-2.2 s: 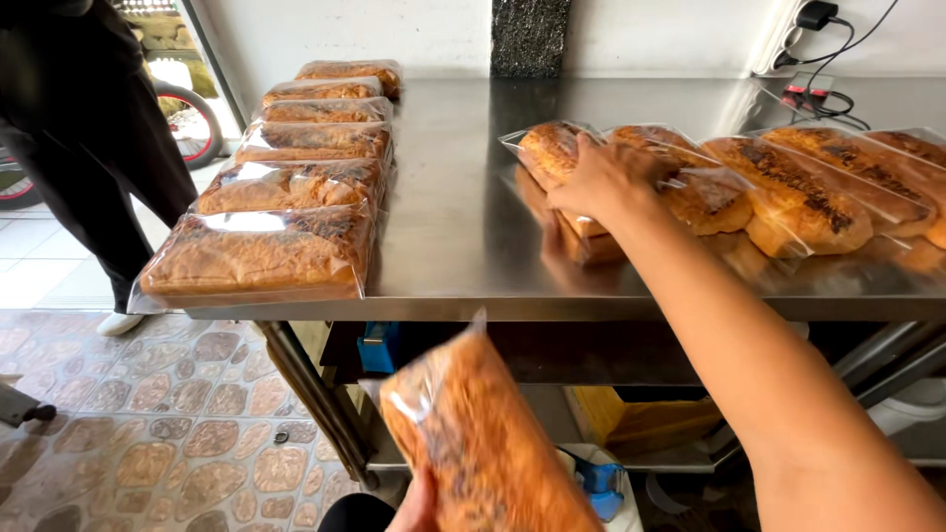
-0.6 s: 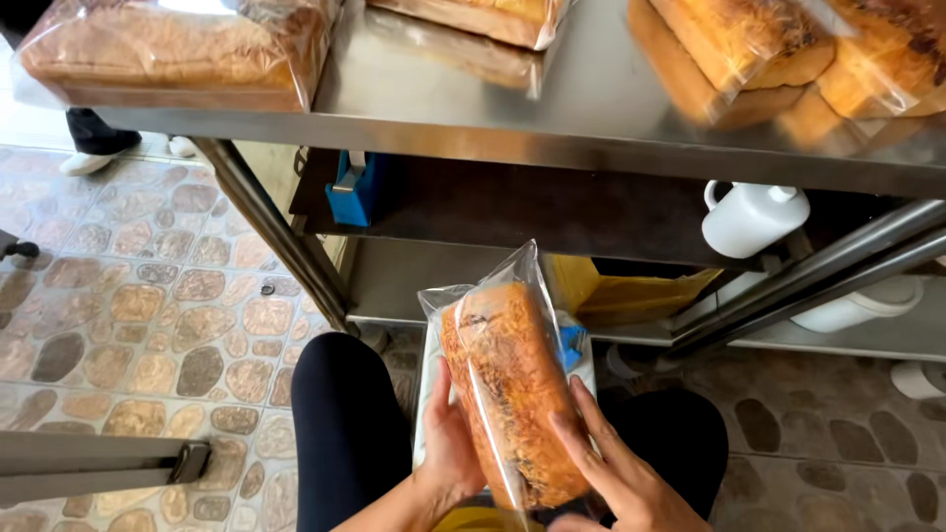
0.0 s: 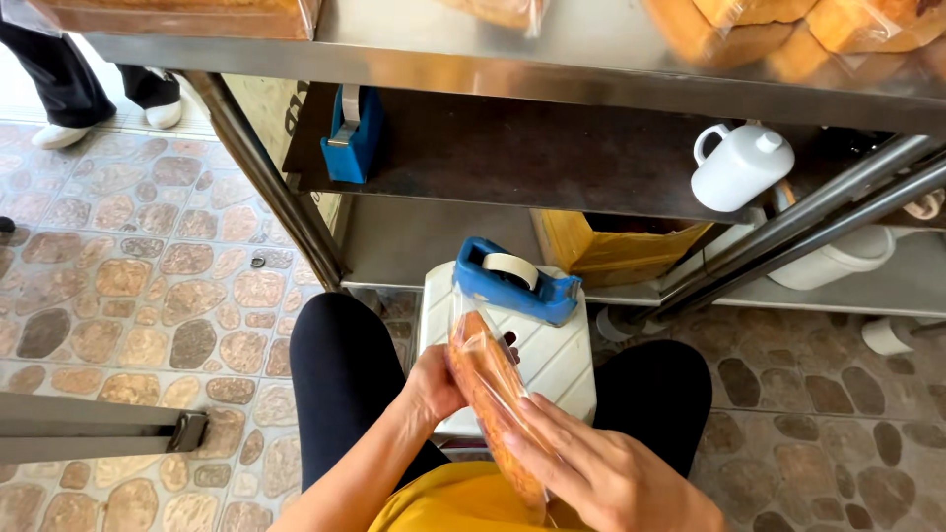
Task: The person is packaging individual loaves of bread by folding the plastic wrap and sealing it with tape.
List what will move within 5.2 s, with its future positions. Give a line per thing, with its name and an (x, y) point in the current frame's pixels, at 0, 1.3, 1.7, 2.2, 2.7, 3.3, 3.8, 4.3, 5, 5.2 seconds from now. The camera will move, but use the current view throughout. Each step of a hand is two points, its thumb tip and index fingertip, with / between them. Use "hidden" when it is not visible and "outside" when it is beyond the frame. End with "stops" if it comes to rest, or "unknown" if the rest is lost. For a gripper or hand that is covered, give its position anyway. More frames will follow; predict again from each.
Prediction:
plastic-wrapped bread loaf with crumb topping: (495, 402) (485, 340) (472, 336) (483, 343) (506, 362) (505, 369) (507, 370) (504, 383) (518, 389) (519, 384)
left hand: (469, 346)/(504, 335) (457, 300)/(520, 297) (435, 297)/(497, 296) (434, 288)/(475, 268) (443, 365)/(445, 337) (425, 366)/(428, 362) (444, 359)/(452, 358) (452, 367)/(456, 342) (494, 370)/(507, 351) (523, 363)/(520, 361)
right hand: (557, 469)/(511, 431) (560, 362)/(551, 352) (566, 376)/(544, 363) (567, 372)/(564, 374) (572, 359)/(566, 362) (572, 374)/(568, 373) (567, 380)/(566, 375) (570, 391)/(559, 373) (565, 388)/(560, 392) (568, 385)/(566, 383)

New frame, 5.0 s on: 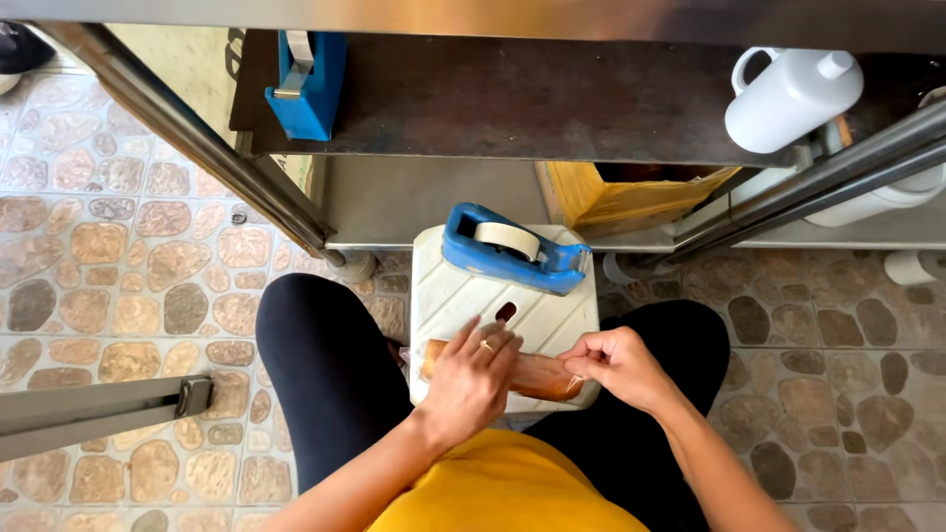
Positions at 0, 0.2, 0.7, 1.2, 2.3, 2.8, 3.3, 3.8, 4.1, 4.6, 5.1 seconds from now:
plastic-wrapped bread loaf with crumb topping: (517, 374) (518, 371) (519, 383) (521, 383) (516, 380) (502, 377) (505, 377) (503, 376) (502, 375) (504, 380) (497, 372)
left hand: (490, 360)/(504, 338) (521, 357)/(519, 354) (507, 366)/(513, 364) (502, 367)/(516, 362) (513, 364)/(504, 368) (455, 347)/(452, 341) (452, 341)/(449, 343) (450, 341)/(446, 344) (449, 341)/(444, 343) (421, 345)/(427, 322) (399, 278)/(428, 260)
right hand: (569, 366)/(563, 370) (572, 362)/(571, 359) (566, 247)/(562, 242) (599, 279)/(603, 280) (556, 351)/(567, 341) (571, 252)/(575, 254) (600, 275)/(607, 270) (487, 335)/(504, 327) (480, 339)/(483, 337) (603, 360)/(588, 339) (585, 364)/(557, 356)

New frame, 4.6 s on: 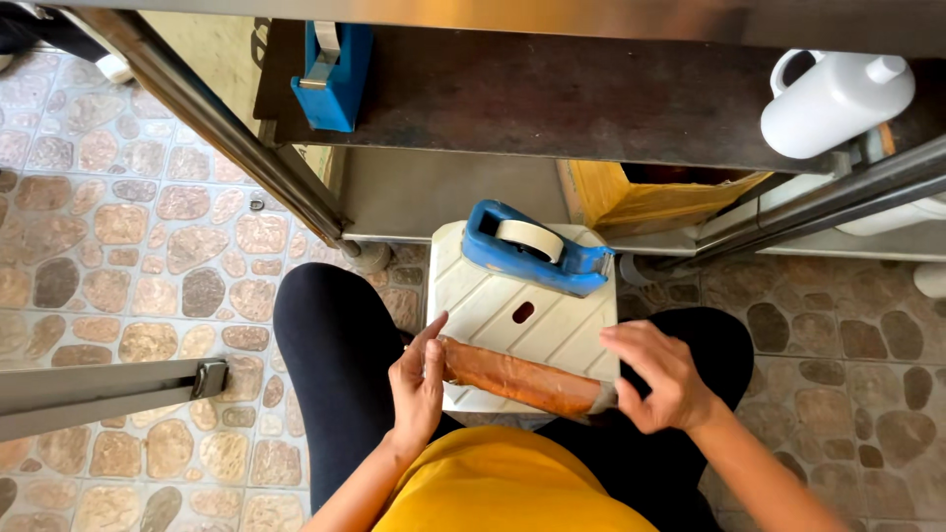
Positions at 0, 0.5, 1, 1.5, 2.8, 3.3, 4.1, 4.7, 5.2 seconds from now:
plastic-wrapped bread loaf with crumb topping: (520, 380) (515, 373) (505, 362) (485, 367) (403, 438) (404, 444) (407, 440) (409, 439) (408, 450)
left hand: (438, 341)/(444, 318) (418, 273)/(447, 255) (494, 440)/(489, 350) (461, 464)/(460, 425) (489, 356)/(485, 358) (490, 368)/(482, 374) stops
right hand: (624, 366)/(610, 344) (608, 371)/(581, 362) (532, 366)/(501, 360) (454, 422)/(448, 420) (469, 403)/(464, 396) (582, 245)/(592, 249) (623, 252)/(639, 252) (643, 257)/(652, 255) (642, 254)/(655, 257)

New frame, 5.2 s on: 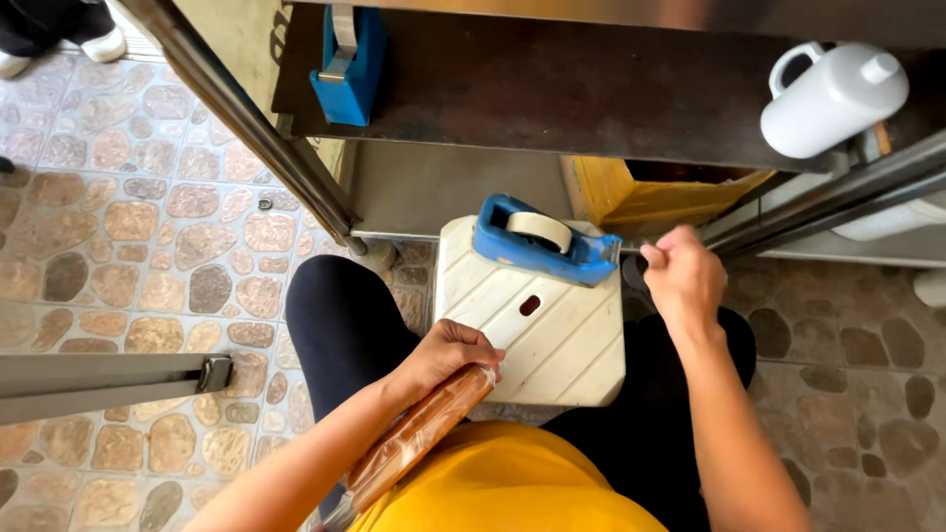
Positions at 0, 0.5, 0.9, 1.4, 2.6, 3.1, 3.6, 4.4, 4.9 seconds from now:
plastic-wrapped bread loaf with crumb topping: (418, 434) (419, 433) (416, 437) (411, 443) (400, 437) (510, 310) (565, 301) (545, 299) (539, 313)
left hand: (495, 353)/(494, 356) (495, 351)/(489, 363) (494, 367)/(494, 354) (493, 375)/(503, 331) (473, 350)/(482, 346) (441, 334)/(468, 261) (555, 304)/(550, 277) (520, 303)/(533, 303) (542, 340)/(530, 327)
right hand: (649, 248)/(660, 251) (502, 364)/(508, 362) (508, 366)/(505, 357) (492, 354)/(514, 334) (412, 429)/(391, 415) (519, 344)/(538, 286) (604, 312)/(589, 267) (573, 298)/(569, 309) (610, 253)/(597, 215)

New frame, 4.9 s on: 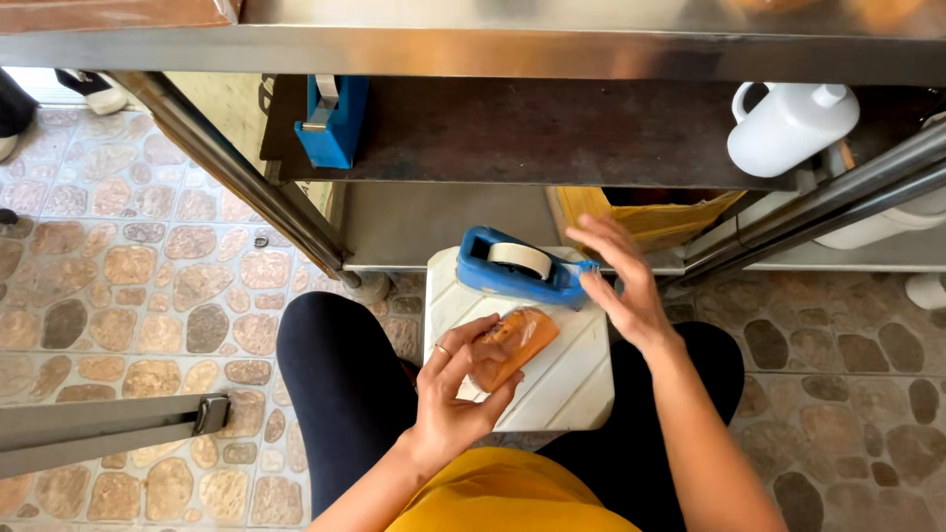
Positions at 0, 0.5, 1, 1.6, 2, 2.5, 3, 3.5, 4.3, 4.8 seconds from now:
plastic-wrapped bread loaf with crumb topping: (511, 347) (512, 346) (526, 355) (542, 361) (544, 366) (538, 363) (528, 405) (525, 413) (518, 420) (499, 409)
left hand: (517, 374)/(504, 362) (520, 369)/(508, 361) (536, 378)/(525, 374) (552, 391)/(539, 402) (550, 396)/(525, 406) (540, 395)/(523, 344) (549, 367)/(576, 338) (536, 391)/(558, 377) (547, 392)/(553, 372) (512, 346)/(520, 351)
right hand: (581, 285)/(567, 249) (613, 282)/(622, 291) (624, 281)/(638, 290) (561, 368)/(589, 389) (572, 403)/(579, 392) (574, 352)/(594, 340) (551, 355)/(568, 370) (537, 359)/(561, 388) (530, 350)/(542, 361) (577, 278)/(575, 271)

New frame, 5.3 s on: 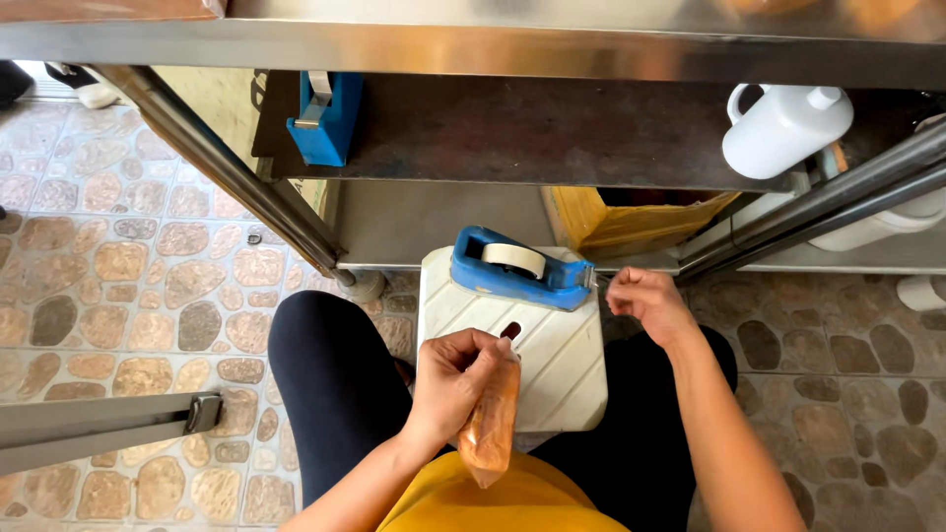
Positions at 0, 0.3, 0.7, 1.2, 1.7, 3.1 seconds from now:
plastic-wrapped bread loaf with crumb topping: (491, 414) (490, 407) (487, 404) (490, 413) (491, 405) (499, 335)
left hand: (504, 341)/(508, 362) (499, 336)/(504, 351) (499, 329)/(505, 339) (501, 342)/(511, 354) (516, 355)/(509, 343) (490, 283)/(485, 264)
right hand: (614, 288)/(618, 291) (599, 286)/(608, 282) (611, 286)/(624, 285) (509, 356)/(531, 339) (518, 332)/(524, 334) (520, 380)/(521, 372)

